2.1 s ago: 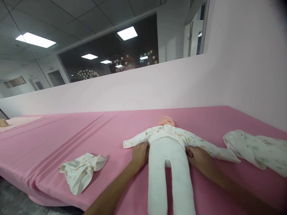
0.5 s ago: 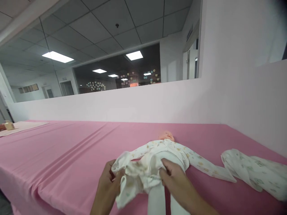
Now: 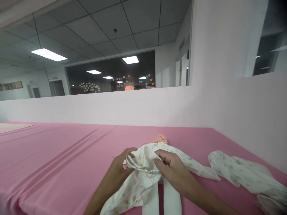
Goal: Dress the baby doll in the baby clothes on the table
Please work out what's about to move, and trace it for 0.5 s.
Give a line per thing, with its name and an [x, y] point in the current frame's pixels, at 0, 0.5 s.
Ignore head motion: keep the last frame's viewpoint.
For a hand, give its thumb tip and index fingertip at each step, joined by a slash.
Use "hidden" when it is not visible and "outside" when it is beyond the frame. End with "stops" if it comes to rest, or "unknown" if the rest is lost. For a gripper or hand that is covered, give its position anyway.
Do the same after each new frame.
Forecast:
white patterned baby pants: [137, 182] [127, 190]
left hand: [138, 163]/[137, 151] [121, 148]/[121, 154]
right hand: [156, 159]/[161, 167] [156, 170]/[152, 179]

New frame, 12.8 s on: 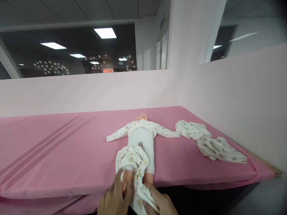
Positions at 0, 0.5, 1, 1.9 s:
white patterned baby pants: [136, 165] [138, 165] [143, 172] [139, 164]

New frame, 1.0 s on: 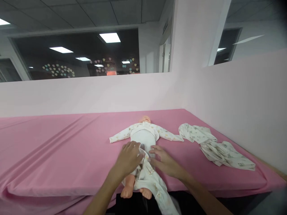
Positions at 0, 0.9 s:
white patterned baby pants: [146, 174] [142, 166]
right hand: [150, 159]/[149, 154] [144, 140]/[142, 145]

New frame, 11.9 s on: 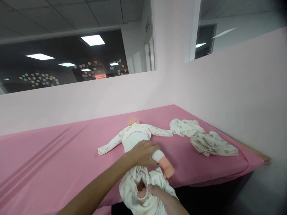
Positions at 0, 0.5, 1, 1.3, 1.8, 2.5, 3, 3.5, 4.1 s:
white patterned baby pants: [143, 192] [160, 187] [159, 185] [159, 184] [164, 180] [161, 174] [163, 173] [164, 170] [160, 167]
left hand: [155, 163]/[156, 156] [156, 168]/[158, 159] [155, 167]/[158, 161] [154, 166]/[160, 162] [177, 201]/[167, 167] [161, 181]/[166, 188] [157, 177]/[165, 176] [157, 172]/[165, 167] [153, 178]/[156, 165]
right hand: [148, 184]/[144, 190] [168, 172]/[163, 176] unknown

